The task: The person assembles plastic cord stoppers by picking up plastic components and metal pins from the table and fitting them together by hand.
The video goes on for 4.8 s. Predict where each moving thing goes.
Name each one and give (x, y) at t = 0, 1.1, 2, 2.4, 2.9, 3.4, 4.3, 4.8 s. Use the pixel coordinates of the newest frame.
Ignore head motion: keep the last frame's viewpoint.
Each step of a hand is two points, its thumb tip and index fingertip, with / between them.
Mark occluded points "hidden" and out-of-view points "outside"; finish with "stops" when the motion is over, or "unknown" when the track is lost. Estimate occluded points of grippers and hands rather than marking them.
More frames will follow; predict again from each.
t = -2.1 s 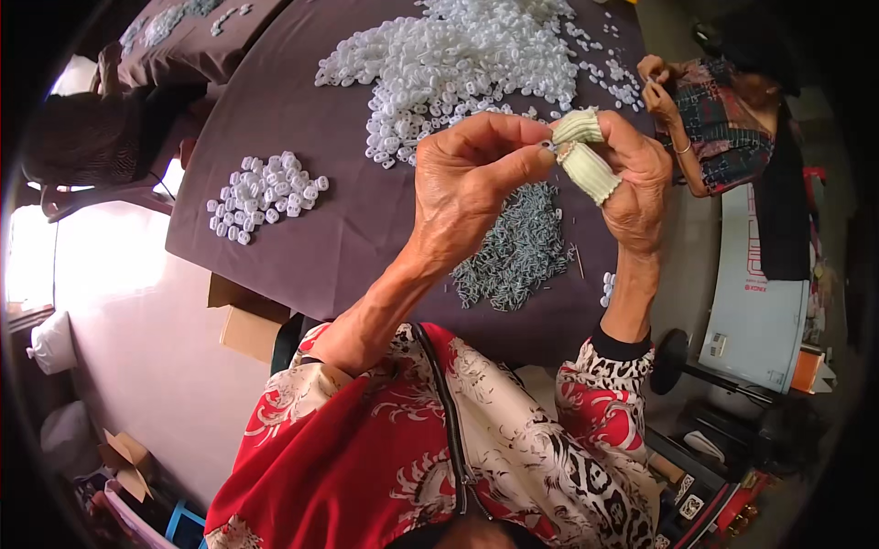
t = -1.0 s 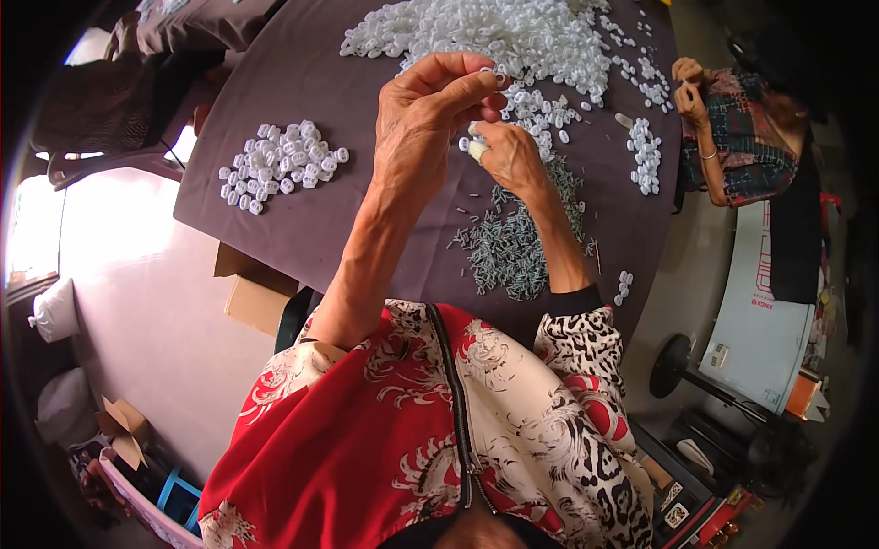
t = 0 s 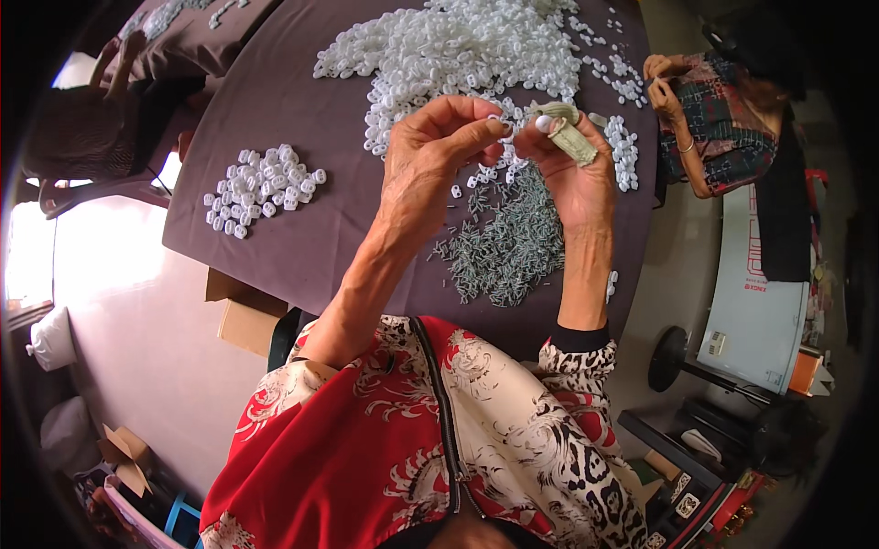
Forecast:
small white plastic stopper insert: (494, 119) (547, 148) (559, 148) (558, 149) (556, 151) (558, 145) hidden hidden
white oval plastic stopper shell: (544, 124) (572, 132) (575, 128) (576, 132) (574, 132) (568, 130) (564, 131) (560, 133)
small grey metal pin: (507, 124) (556, 142) (568, 144) (567, 145) (566, 148) (563, 143) hidden hidden
left hand: (493, 122)/(494, 116) (544, 152)/(545, 146) (559, 155)/(558, 149) (556, 157)/(556, 150) (558, 159)/(560, 148) (556, 148)/(557, 148) stops
right hand: (565, 125)/(549, 113) (600, 142)/(585, 115) (605, 144)/(599, 110) (603, 146)/(599, 112) (594, 146)/(592, 116) (594, 143)/(588, 111) (586, 140)/(582, 113) (583, 146)/(578, 117)

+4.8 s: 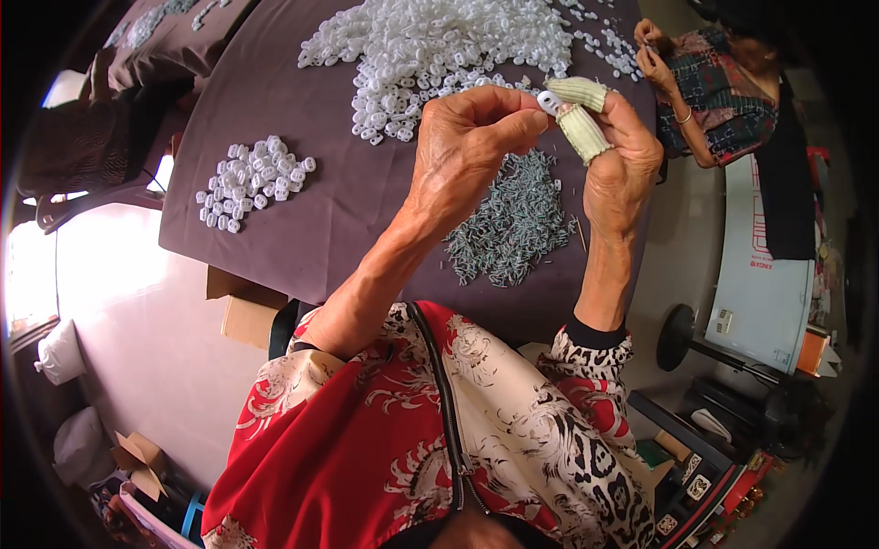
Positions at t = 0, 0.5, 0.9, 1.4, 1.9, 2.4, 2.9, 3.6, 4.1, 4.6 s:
white oval plastic stopper shell: (548, 102) (545, 105) (544, 110) (541, 106) (535, 109) (541, 111) (549, 111) (567, 118) (565, 127) (563, 133)
left hand: (539, 120)/(539, 118) (545, 118)/(541, 106) (540, 123)/(536, 104) (533, 114)/(532, 102) (520, 111)/(526, 118) (523, 110)/(530, 118) (533, 107)/(540, 115) (553, 106)/(556, 115) (550, 112)/(555, 123) (549, 119)/(552, 128)
right hand: (573, 113)/(566, 83) (570, 117)/(561, 88) (575, 126)/(556, 96) (563, 115)/(555, 90) (557, 133)/(551, 99) (544, 133)/(555, 102) (550, 137)/(562, 102) (569, 133)/(579, 107) (576, 140)/(580, 120) (564, 144)/(574, 125)

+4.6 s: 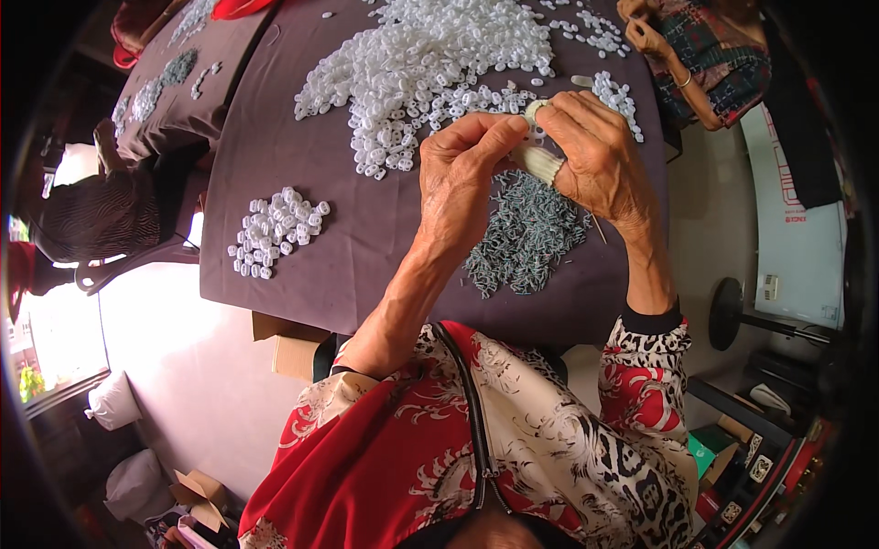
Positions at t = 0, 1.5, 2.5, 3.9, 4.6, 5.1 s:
white oval plastic stopper shell: (536, 132) (547, 144) (544, 154) (351, 163) hidden hidden
left hand: (515, 122)/(524, 130) (528, 136)/(538, 140) (528, 147)/(538, 153) (339, 162)/(350, 164) (413, 186)/(416, 179) (416, 153)/(425, 152)
right hand: (542, 142)/(544, 121) (554, 151)/(559, 136) (561, 162)/(564, 150) (468, 191)/(462, 179) (461, 186)/(458, 177) (460, 194)/(453, 189)

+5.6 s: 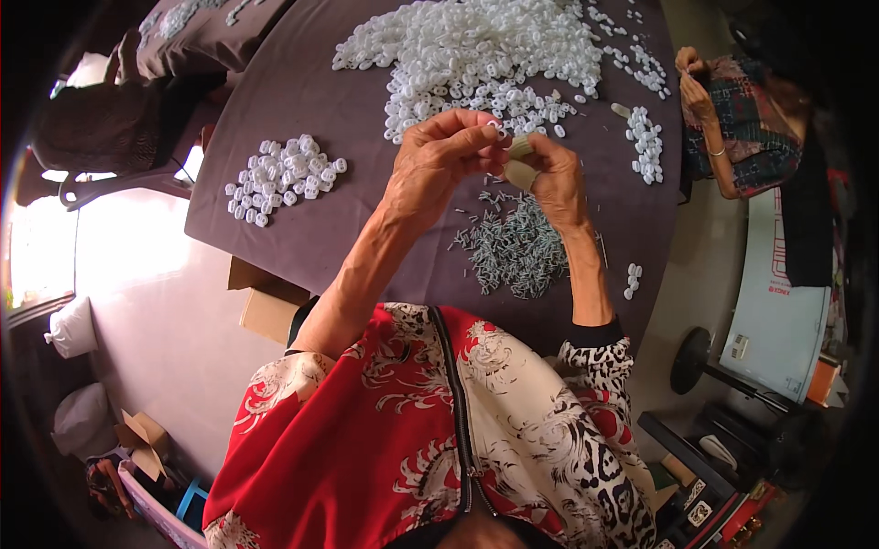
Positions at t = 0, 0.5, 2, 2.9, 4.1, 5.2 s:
small white plastic stopper insert: (496, 129) (584, 128) (589, 156) (577, 137) hidden (579, 120)
small grey metal pin: hidden hidden hidden (583, 138) hidden (591, 119)
left hand: (490, 126)/(495, 129) (579, 125)/(584, 127) (583, 159)/(581, 152) (572, 141)/(578, 136) (461, 76)/(466, 79) (579, 123)/(581, 124)
right hand: (510, 169)/(503, 157) (621, 131)/(620, 91) (609, 159)/(597, 100) (604, 135)/(591, 114) (491, 140)/(484, 130) (631, 121)/(616, 91)

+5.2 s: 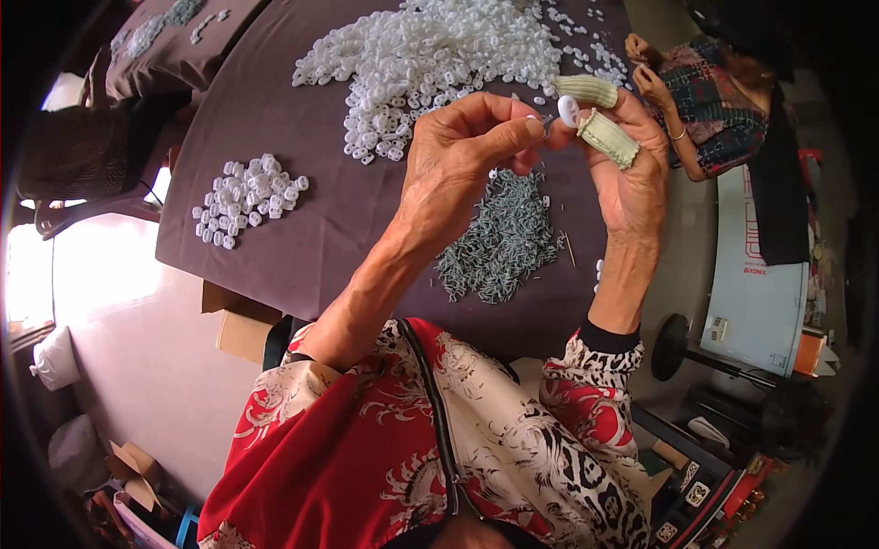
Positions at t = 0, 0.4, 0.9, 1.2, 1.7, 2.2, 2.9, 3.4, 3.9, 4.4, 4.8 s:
white oval plastic stopper shell: (567, 111) (576, 114) (556, 121) (559, 132) (558, 127) (550, 130) (553, 110) (555, 104) (551, 102) (556, 108) (555, 113)
right hand: (590, 119)/(574, 90) (602, 118)/(578, 90) (584, 137)/(565, 97) (572, 134)/(561, 109) (578, 130)/(566, 107) (561, 137)/(547, 124) (584, 122)/(561, 105) (580, 122)/(563, 102) (574, 120)/(558, 102) (580, 122)/(564, 108) (580, 125)/(566, 112)

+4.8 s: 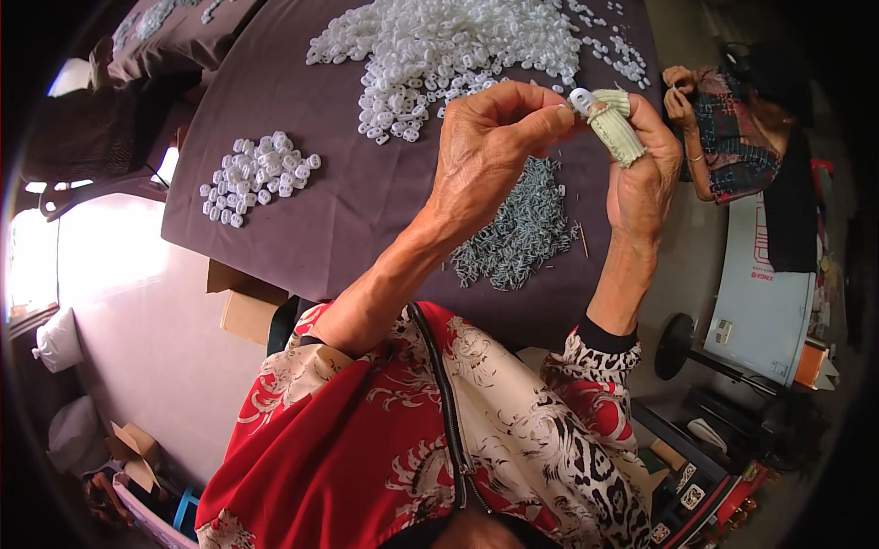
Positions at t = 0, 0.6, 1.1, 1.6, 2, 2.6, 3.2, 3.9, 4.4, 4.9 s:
white oval plastic stopper shell: (581, 100) (577, 104) (570, 108) (563, 104) (565, 111) (569, 118) (565, 123) (562, 132) (565, 139) (561, 141)
left hand: (570, 115)/(567, 115) (570, 118)/(569, 113) (565, 122)/(564, 110) (550, 107)/(554, 110) (547, 109)/(553, 114) (554, 109)/(557, 116) (555, 110)/(560, 120) (547, 117)/(551, 126) (549, 122)/(557, 134) (544, 118)/(552, 134)
right hand: (605, 114)/(591, 100) (598, 116)/(587, 105) (592, 120)/(582, 114) (567, 135)/(577, 98) (567, 137)/(580, 100) (575, 143)/(582, 107) (571, 148)/(577, 109) (573, 150)/(572, 119) (573, 154)/(575, 128) (578, 160)/(574, 130)

